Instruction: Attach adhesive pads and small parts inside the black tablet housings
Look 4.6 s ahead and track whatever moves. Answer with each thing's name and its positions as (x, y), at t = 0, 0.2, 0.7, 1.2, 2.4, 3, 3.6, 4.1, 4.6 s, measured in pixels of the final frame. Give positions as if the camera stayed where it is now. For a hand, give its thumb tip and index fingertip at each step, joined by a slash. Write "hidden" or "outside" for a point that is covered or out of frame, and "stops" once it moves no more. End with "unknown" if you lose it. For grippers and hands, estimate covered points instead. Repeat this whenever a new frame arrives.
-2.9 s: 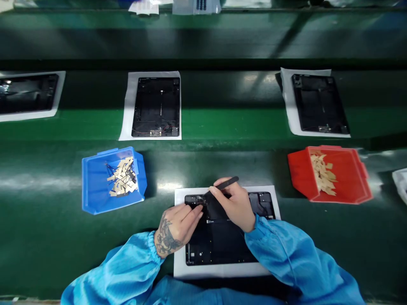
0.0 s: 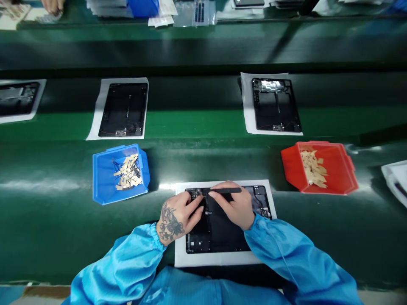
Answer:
black tweezers: (225, 191) (226, 191) (228, 182) (227, 182) (231, 187) (225, 189) (220, 195) (265, 178) (244, 130)
left hand: (200, 208)/(202, 196) (201, 207)/(203, 196) (202, 207)/(203, 195) (201, 208)/(203, 195) (205, 206)/(205, 189) (203, 206)/(206, 193) (201, 205)/(204, 195) (205, 191)/(207, 187) (218, 185)/(213, 184)
right hand: (212, 193)/(214, 192) (213, 193)/(214, 191) (217, 184)/(219, 184) (217, 184)/(218, 183) (222, 185)/(221, 185) (213, 190)/(215, 190) (211, 195)/(210, 194) (261, 162)/(247, 172) (242, 109)/(248, 106)

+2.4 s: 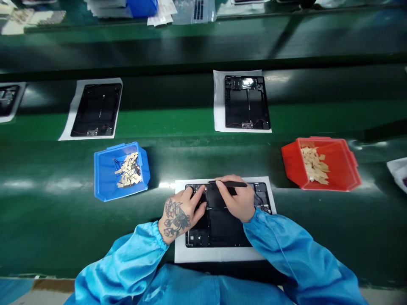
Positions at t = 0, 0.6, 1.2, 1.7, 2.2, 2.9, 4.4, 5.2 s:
black tweezers: (230, 184) (223, 187) (218, 192) (263, 175) (243, 127) (230, 96) (373, 130) (279, 191)
black tablet housing on white sheet: (228, 215) (228, 215) (228, 215) (228, 215) (228, 215) (224, 208) (159, 101) (159, 101)
black tablet housing on white sheet: (246, 103) (246, 103) (246, 103) (246, 103) (246, 103) (197, 98) (347, 215) (258, 240)
left hand: (204, 203)/(204, 186) (202, 204)/(205, 190) (199, 202)/(203, 193) (204, 188)/(206, 184) (217, 183)/(212, 181) (212, 181)/(211, 181) (132, 173)/(134, 174) (151, 155)/(151, 156)
right hand: (220, 183)/(219, 182) (212, 188)/(214, 187) (209, 192)/(209, 191) (258, 158)/(245, 169) (241, 106)/(247, 103) (225, 104)/(230, 103) (328, 141)/(326, 149) (264, 188)/(254, 189)

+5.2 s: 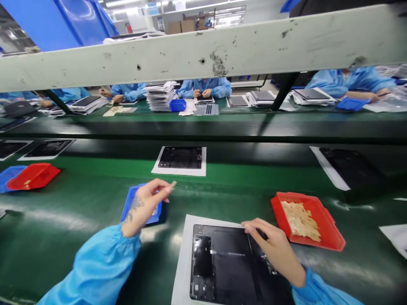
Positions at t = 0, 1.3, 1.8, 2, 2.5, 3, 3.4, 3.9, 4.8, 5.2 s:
black tweezers: (259, 232) (345, 250) (342, 247) (356, 247) (351, 248) (343, 247) (344, 247) (340, 242) (279, 258) (254, 259)
small flex part with yellow adhesive tab: (173, 185) (317, 235) (316, 235) (306, 213) (325, 230) (318, 226) (319, 226) (297, 215) (233, 223) (227, 220)
left hand: (171, 188)/(169, 190) (323, 236)/(311, 229) (323, 231)/(313, 233) (308, 212)/(301, 217) (331, 228)/(325, 231) (324, 224)/(323, 226) (325, 227)/(324, 230) (298, 213)/(293, 207) (226, 220)/(234, 215) (221, 215)/(230, 212)
right hand: (247, 228)/(242, 231) (322, 236)/(321, 243) (321, 234)/(319, 241) (338, 233)/(329, 235) (332, 233)/(323, 237) (322, 233)/(316, 228) (321, 233)/(313, 231) (325, 230)/(319, 231) (260, 251)/(253, 238) (243, 246)/(235, 243)

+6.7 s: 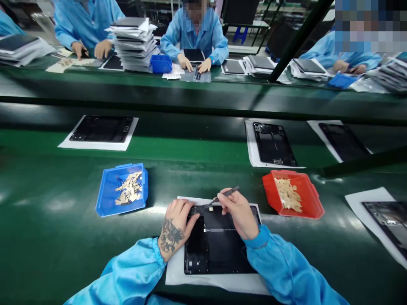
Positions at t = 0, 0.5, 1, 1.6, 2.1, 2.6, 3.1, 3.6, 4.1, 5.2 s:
black tweezers: (225, 195) (224, 195) (222, 196) (220, 196) (221, 194) (218, 192) (216, 194) (217, 199) stops
small flex part with yellow adhesive tab: (210, 208) (209, 207) (207, 207) (204, 208) (204, 204) (202, 203) (200, 204) (199, 208) stops
left hand: (196, 213)/(196, 204) (202, 218)/(203, 217) (198, 236)/(204, 217) (189, 223)/(203, 216) (191, 222)/(196, 218) (190, 220)/(199, 212) (194, 217)/(198, 212) (194, 221)/(198, 215) (193, 221)/(198, 216) (194, 226)/(199, 219)
right hand: (219, 194)/(222, 194) (219, 193)/(221, 192) (216, 194)/(219, 194) (214, 195)/(216, 194) (213, 195)/(218, 193) (212, 191)/(214, 191) (208, 195)/(212, 194) (209, 200)/(212, 199) stops

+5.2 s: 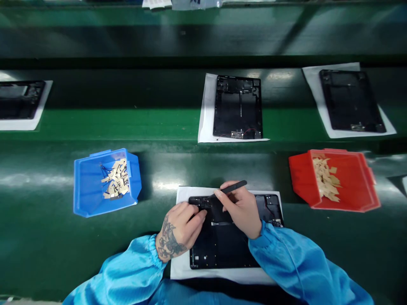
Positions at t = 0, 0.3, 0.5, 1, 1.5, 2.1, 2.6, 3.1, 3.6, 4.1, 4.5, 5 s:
left hand: (200, 220)/(206, 212) (200, 220)/(206, 212) (200, 221)/(208, 212) (203, 226)/(208, 215) (206, 216)/(211, 205) (204, 220)/(210, 208) stops

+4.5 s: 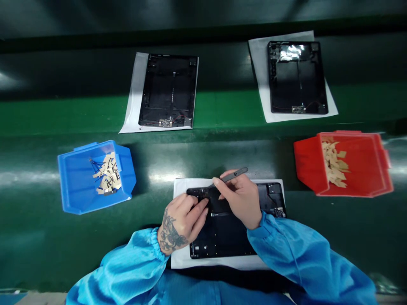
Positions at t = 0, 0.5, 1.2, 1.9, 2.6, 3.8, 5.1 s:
black tweezers: (230, 177) (230, 177) (230, 178) (222, 183) (228, 191) (233, 185) (234, 200)
left hand: (203, 212)/(208, 199) (203, 211)/(208, 198) (201, 205)/(202, 190) (198, 203)/(199, 189) (198, 203)/(199, 189) (199, 203)/(201, 190) (202, 209)/(207, 194)
right hand: (216, 180)/(221, 180) (215, 180)/(221, 180) (216, 181)/(221, 181) (210, 186)/(213, 185) (215, 192)/(217, 189) (220, 185)/(222, 184) (216, 200)/(217, 197)

